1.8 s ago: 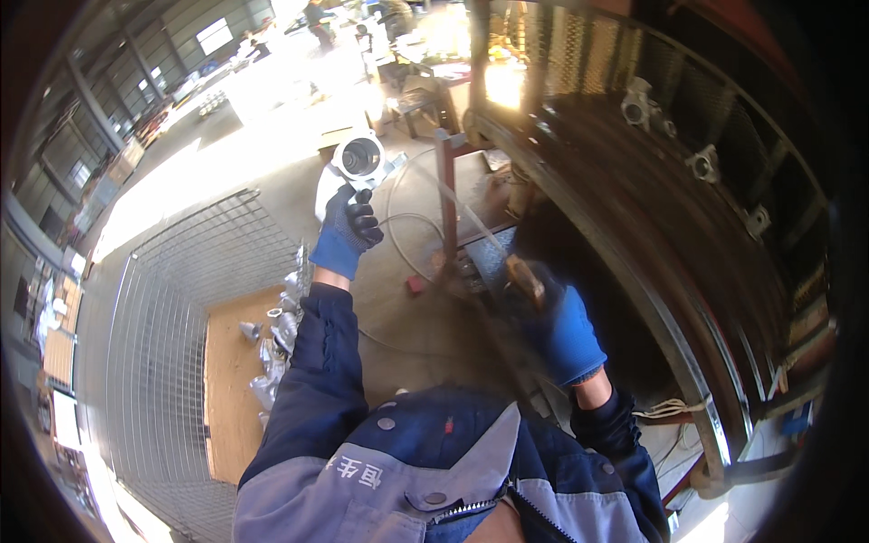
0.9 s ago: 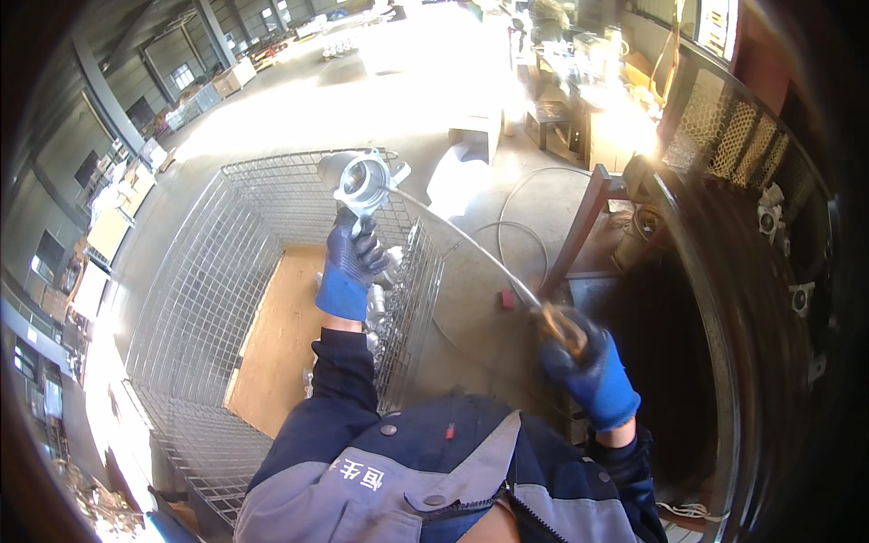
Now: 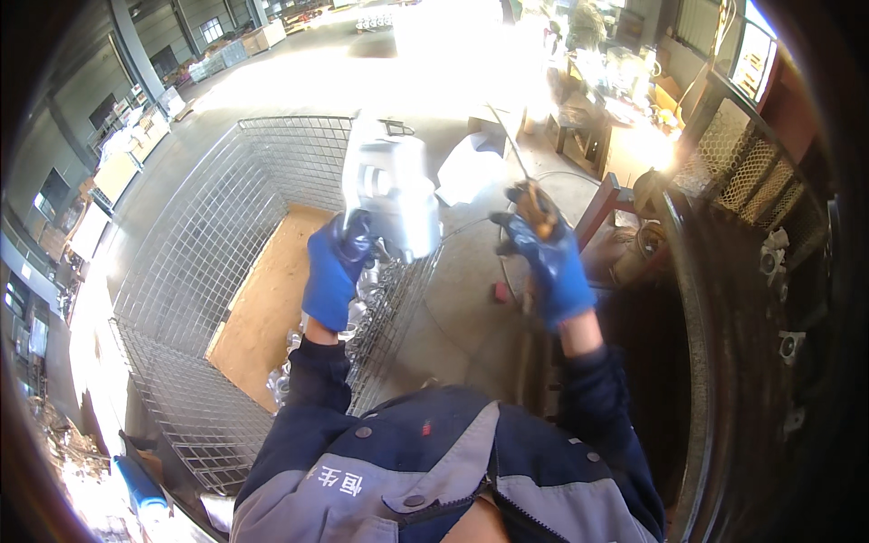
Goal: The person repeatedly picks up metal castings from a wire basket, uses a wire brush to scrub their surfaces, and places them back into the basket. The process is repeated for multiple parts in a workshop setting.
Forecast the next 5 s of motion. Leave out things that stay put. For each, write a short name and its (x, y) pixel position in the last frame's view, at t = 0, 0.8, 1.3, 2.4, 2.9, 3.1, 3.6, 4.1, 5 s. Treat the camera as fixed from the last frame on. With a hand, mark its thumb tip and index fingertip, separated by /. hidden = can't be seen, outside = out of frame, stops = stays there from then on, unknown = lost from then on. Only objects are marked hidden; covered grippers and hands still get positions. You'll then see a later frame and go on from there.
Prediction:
air blow gun with long thin nozzle: (534, 201) (532, 231) (600, 326) (444, 324) (459, 323) (478, 332) (597, 401) (706, 510) (699, 497)
silver flanged metal casting: (395, 194) (459, 235) (397, 229) (316, 321) (334, 320) (351, 311) hidden hidden hidden
left hand: (362, 225)/(365, 224) (422, 268)/(407, 222) (375, 247)/(357, 213) (299, 337)/(291, 326) (334, 317)/(322, 319) (352, 320)/(348, 324) (374, 292)/(372, 291) (701, 218)/(709, 204) (777, 254)/(771, 246)
right hand: (507, 228)/(514, 193) (492, 282)/(508, 221) (580, 343)/(576, 312) (440, 342)/(436, 331) (454, 342)/(459, 328) (467, 348)/(474, 336) (579, 411)/(591, 396) (700, 501)/(703, 489) (694, 482)/(690, 482)

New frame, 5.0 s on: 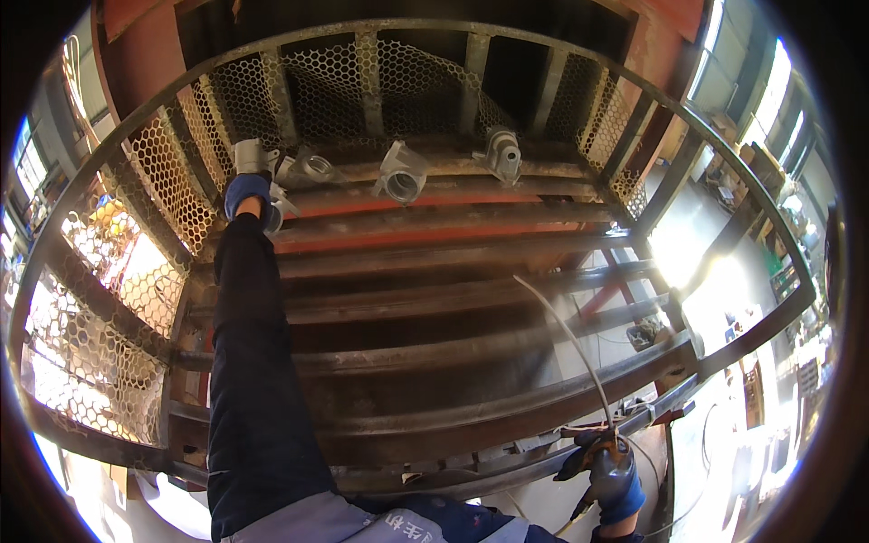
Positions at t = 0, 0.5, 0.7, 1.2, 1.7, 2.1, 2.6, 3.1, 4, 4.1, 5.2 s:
air blow gun with long thin nozzle: (612, 437) (594, 448) (576, 456) (504, 406) (465, 495) outside outside hidden hidden hidden hidden
silver flanged metal casting: (270, 206) (272, 207) (267, 197) (344, 235) (293, 425) outside hidden hidden hidden hidden hidden
left hand: (270, 164)/(257, 171) (257, 211)/(259, 221) (250, 178)/(254, 191) (285, 217)/(291, 236) (195, 420)/(220, 447) outside unknown
right hand: (591, 452)/(588, 452) (578, 464)/(568, 451) (558, 477)/(549, 455) (493, 441)/(513, 415) (475, 515)/(480, 488) outside outside unknown

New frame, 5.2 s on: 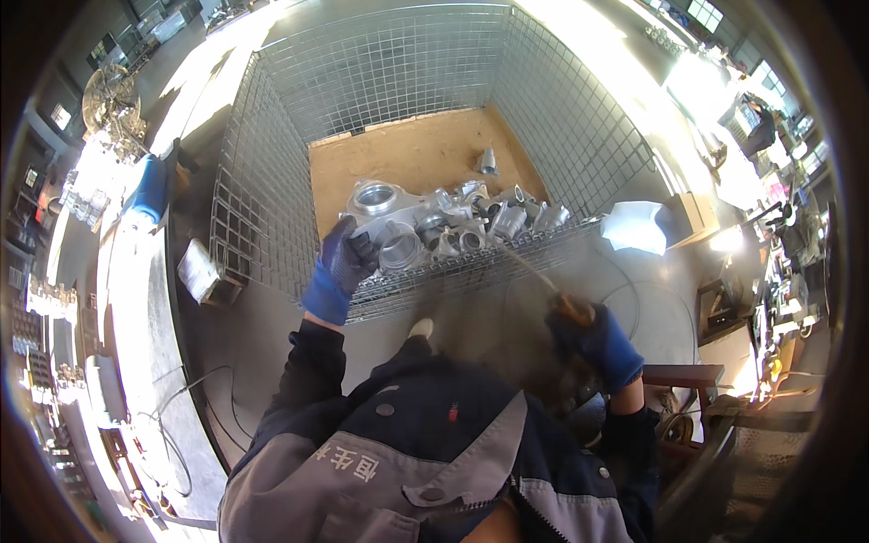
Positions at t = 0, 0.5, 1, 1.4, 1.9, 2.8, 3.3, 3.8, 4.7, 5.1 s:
air blow gun with long thin nozzle: (568, 304) (483, 274) (517, 310) (483, 299) (594, 517) outside outside outside (646, 478) (646, 435)
silver flanged metal casting: (386, 223) (363, 207) (397, 223) (415, 249) hidden hidden hidden hidden hidden hidden
silver flanged metal casting: outside outside outside outside outside outside outside outside (701, 376) (678, 310)
left hand: (349, 219)/(349, 242) (335, 198)/(330, 212) (392, 218)/(393, 228) (403, 252)/(404, 260) (491, 228)/(494, 224) unknown
right hand: (551, 330)/(546, 312) (476, 293)/(477, 285) (504, 320)/(511, 321) (477, 310)/(486, 314) (586, 503)/(598, 499) outside outside outside (628, 489)/(628, 495) (634, 444)/(635, 452)

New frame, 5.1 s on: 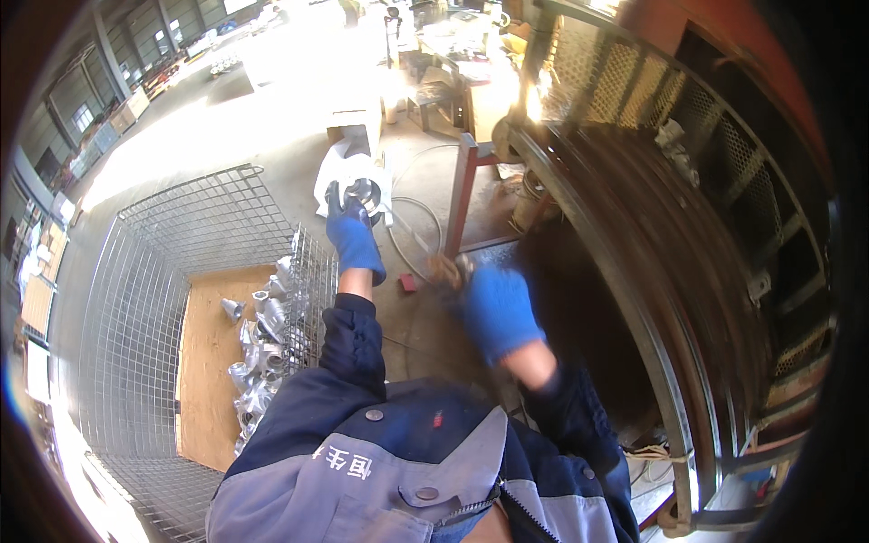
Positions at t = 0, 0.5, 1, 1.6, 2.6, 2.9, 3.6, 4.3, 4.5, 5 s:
air blow gun with long thin nozzle: (441, 269) (438, 256) (437, 259) (424, 270) (353, 296) (305, 280) (357, 317) (298, 348) (288, 341) (350, 366)
silver flanged metal casting: (361, 193) (325, 203) (297, 219) (277, 222) (253, 237) (250, 245) (245, 349) (225, 386) (230, 382) (263, 356)
left hand: (355, 197)/(338, 181) (289, 231)/(302, 222) (283, 256)/(294, 246) (272, 260)/(278, 251) (245, 243)/(230, 231) (243, 254)/(223, 238) (238, 356)/(225, 347) (219, 411)/(220, 404) (225, 390)/(216, 386) (260, 354)/(262, 361)
right hand: (445, 285)/(462, 281) (435, 274)/(443, 258) (428, 283)/(435, 262) (421, 308)/(415, 283) (353, 313)/(356, 298) (315, 286)/(323, 282) (368, 331)/(360, 320) (310, 365)/(308, 349) (295, 356)/(296, 341) (345, 384)/(356, 364)

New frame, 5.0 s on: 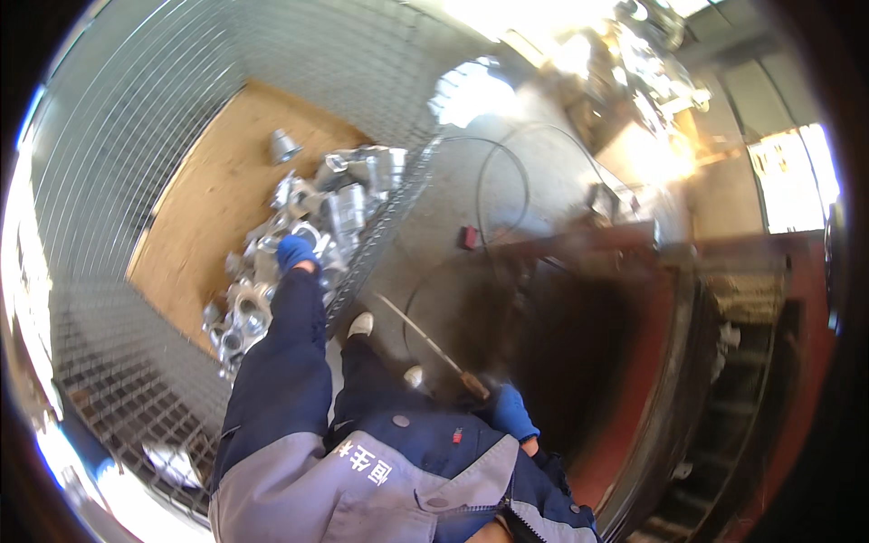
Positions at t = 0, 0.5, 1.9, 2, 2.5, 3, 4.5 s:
air blow gun with long thin nozzle: (470, 381) (495, 410) outside outside outside outside (608, 396)
silver flanged metal casting: (683, 470) (683, 470) (683, 470) (683, 470) (678, 468) (713, 458) (537, 246)
left hand: (305, 237)/(300, 243) (297, 236)/(288, 232) (678, 481)/(678, 473) (672, 482)/(676, 470) (672, 472)/(676, 461) (713, 445)/(713, 451) (531, 236)/(530, 220)
right hand: (460, 400)/(473, 379) (482, 426)/(495, 405) (601, 536)/(603, 535) (602, 535)/(602, 533) (596, 536)/(593, 531) (597, 533)/(599, 531) (598, 410)/(601, 399)

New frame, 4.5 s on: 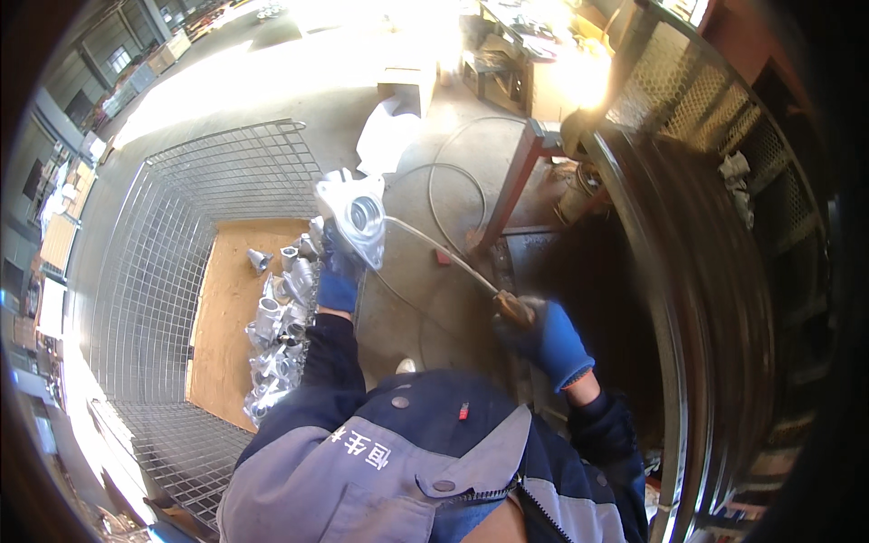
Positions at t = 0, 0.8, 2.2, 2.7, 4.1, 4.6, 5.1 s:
air blow gun with long thin nozzle: (508, 304) (478, 230) (428, 365) (324, 306) (370, 312) (449, 340) (411, 393)
silver flanged metal casting: (353, 217) (414, 221) (258, 235) (257, 266) (252, 261) (251, 308) (245, 392)
left hand: (333, 214)/(348, 204) (385, 269)/(379, 240) (248, 239)/(264, 219) (273, 288)/(261, 270) (226, 269)/(243, 251) (254, 353)/(250, 342) (262, 426)/(239, 420)
right hand: (497, 325)/(506, 312) (456, 257)/(462, 222) (420, 390)/(421, 364) (341, 330)/(351, 312) (365, 353)/(369, 326) (437, 374)/(430, 350) (416, 419)/(404, 393)

